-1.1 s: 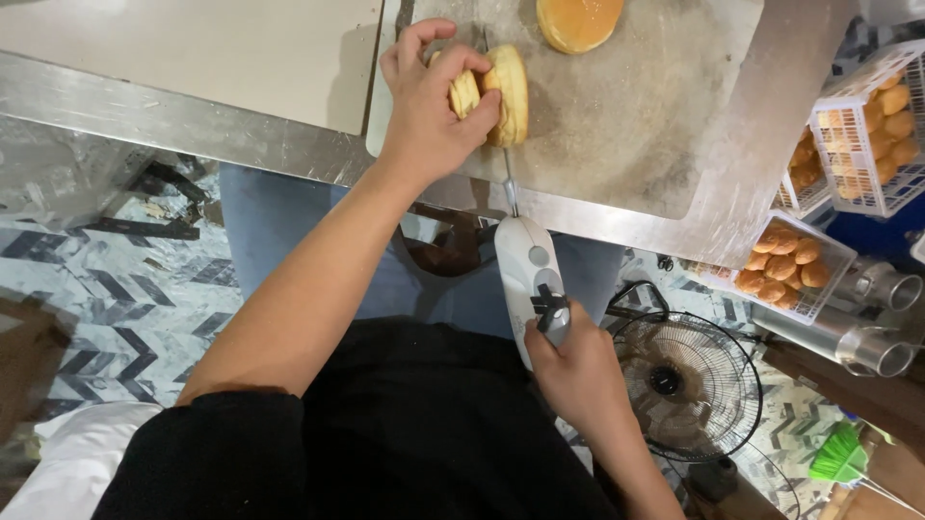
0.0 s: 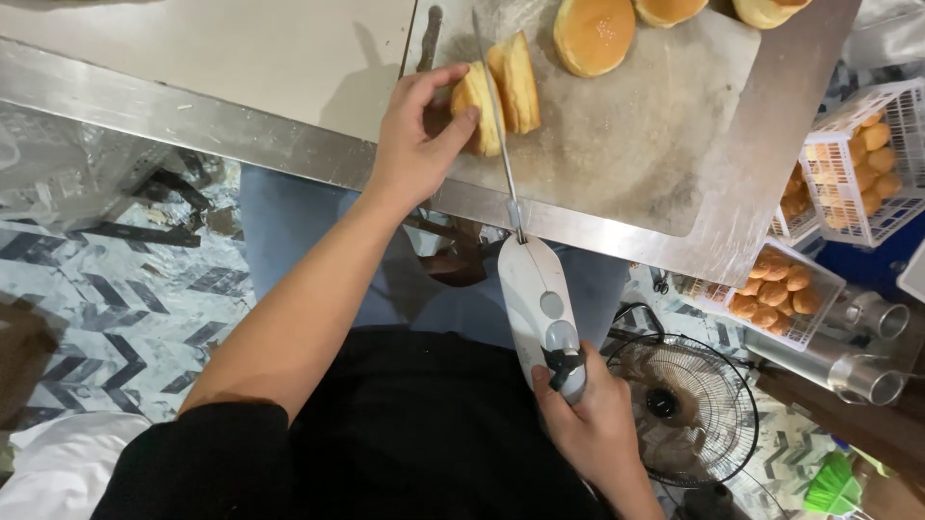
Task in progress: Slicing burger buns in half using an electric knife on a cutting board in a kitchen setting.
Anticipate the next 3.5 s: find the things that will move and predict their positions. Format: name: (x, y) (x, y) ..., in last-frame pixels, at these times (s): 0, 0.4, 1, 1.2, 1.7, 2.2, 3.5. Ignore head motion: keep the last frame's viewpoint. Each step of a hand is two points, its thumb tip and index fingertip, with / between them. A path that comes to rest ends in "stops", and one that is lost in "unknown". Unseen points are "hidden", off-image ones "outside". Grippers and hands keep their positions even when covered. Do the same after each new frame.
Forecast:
white electric knife: (535, 286) (534, 286) (529, 283) (527, 283) (524, 274) (603, 283) outside
golden burger bun: (478, 108) (479, 113) (480, 113) (481, 113) (483, 116) hidden (361, 256)
golden burger bun: (515, 84) (515, 84) (515, 84) (515, 84) (515, 84) (512, 81) (345, 206)
left hand: (473, 117)/(465, 74) (476, 121)/(465, 74) (478, 125)/(462, 92) (477, 128)/(463, 94) (475, 128)/(462, 95) (536, 115)/(504, 29) (316, 225)/(320, 206)
right hand: (541, 380)/(553, 357) (540, 374)/(551, 354) (539, 369)/(548, 349) (537, 366)/(548, 347) (532, 348)/(542, 341) (592, 366)/(597, 350) (487, 75)/(530, 48)

